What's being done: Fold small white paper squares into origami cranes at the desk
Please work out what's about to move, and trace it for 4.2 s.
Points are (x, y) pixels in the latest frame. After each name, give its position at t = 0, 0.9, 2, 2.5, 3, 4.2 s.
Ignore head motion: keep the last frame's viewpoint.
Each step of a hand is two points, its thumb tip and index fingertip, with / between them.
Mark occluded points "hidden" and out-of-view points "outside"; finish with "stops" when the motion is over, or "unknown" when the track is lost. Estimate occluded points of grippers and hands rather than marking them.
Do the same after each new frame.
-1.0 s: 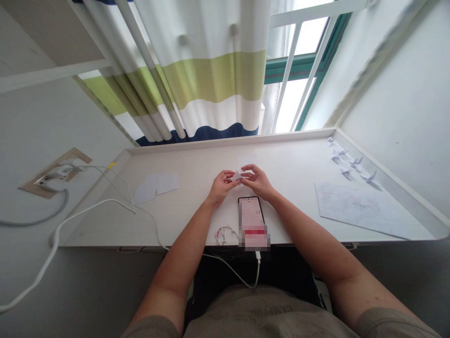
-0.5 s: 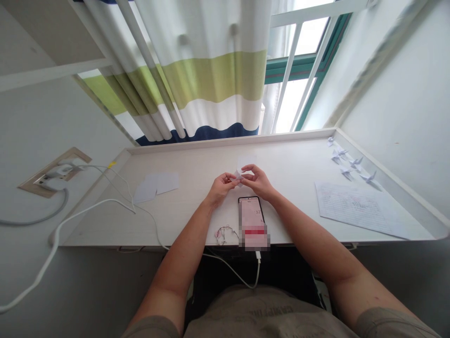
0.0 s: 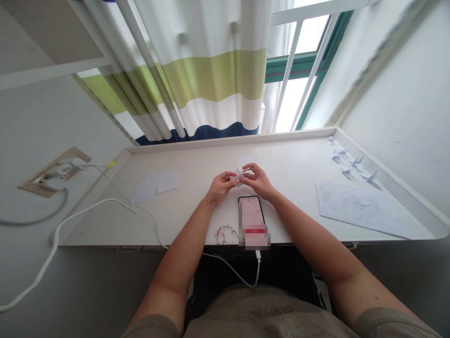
left hand: (240, 181)/(236, 177) (239, 176)/(235, 171) (240, 177)/(237, 177) (241, 179)/(235, 174) (240, 179)/(233, 174) (230, 170)/(225, 171)

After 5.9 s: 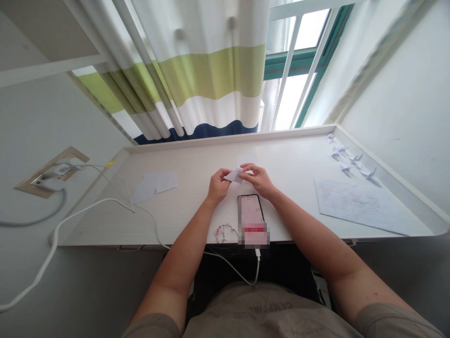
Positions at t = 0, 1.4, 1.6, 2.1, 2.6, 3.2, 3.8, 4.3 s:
left hand: (237, 177)/(234, 175) (237, 175)/(231, 175) (236, 173)/(232, 172) (237, 172)/(231, 173) (230, 171)/(231, 170) (229, 170)/(230, 163) (237, 176)/(233, 169) (233, 172)/(232, 168)
right hand: (239, 175)/(242, 175) (238, 173)/(240, 174) (239, 172)/(239, 174) (239, 175)/(240, 170) (242, 167)/(241, 171) (247, 165)/(249, 165) (244, 170)/(243, 168) (241, 172)/(240, 167)

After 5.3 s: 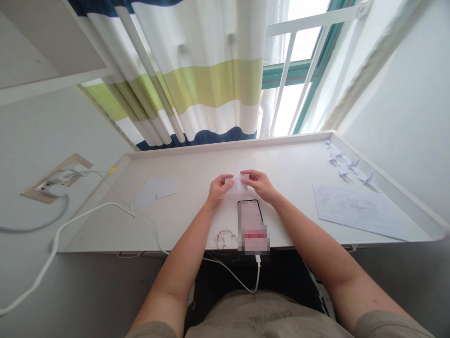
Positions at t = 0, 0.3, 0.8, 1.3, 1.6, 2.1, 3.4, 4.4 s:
right hand: (241, 180)/(239, 174) (242, 177)/(240, 174) (240, 179)/(238, 176) (238, 180)/(236, 180) (238, 179)/(237, 181) (238, 181)/(238, 183) (238, 182)/(238, 184) (237, 181)/(242, 180)

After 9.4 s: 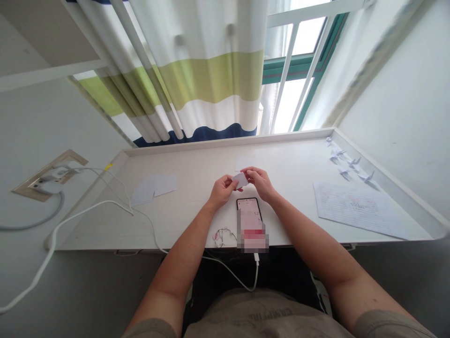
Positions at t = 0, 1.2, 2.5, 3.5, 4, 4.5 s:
left hand: (240, 180)/(237, 183) (239, 180)/(237, 190) (242, 181)/(239, 190) (242, 181)/(238, 192) (237, 174)/(237, 178) (243, 181)/(241, 185)
right hand: (246, 170)/(241, 174) (237, 177)/(241, 181) (237, 179)/(239, 182) (239, 172)/(243, 181) (238, 173)/(242, 182) (241, 170)/(245, 180)

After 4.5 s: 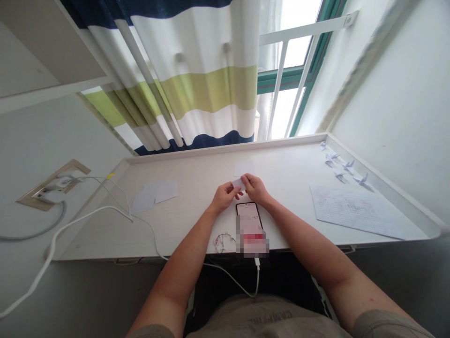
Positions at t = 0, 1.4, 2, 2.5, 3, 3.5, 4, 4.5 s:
left hand: (242, 186)/(240, 190) (240, 178)/(237, 184) (239, 177)/(235, 177) (238, 177)/(235, 180) (237, 184)/(234, 185) stops
right hand: (240, 176)/(244, 185) (239, 179)/(242, 184) (240, 177)/(239, 175) (240, 182)/(237, 168) (239, 208)/(232, 172) (240, 210)/(233, 171) (239, 209)/(234, 172) (245, 195)/(232, 184)

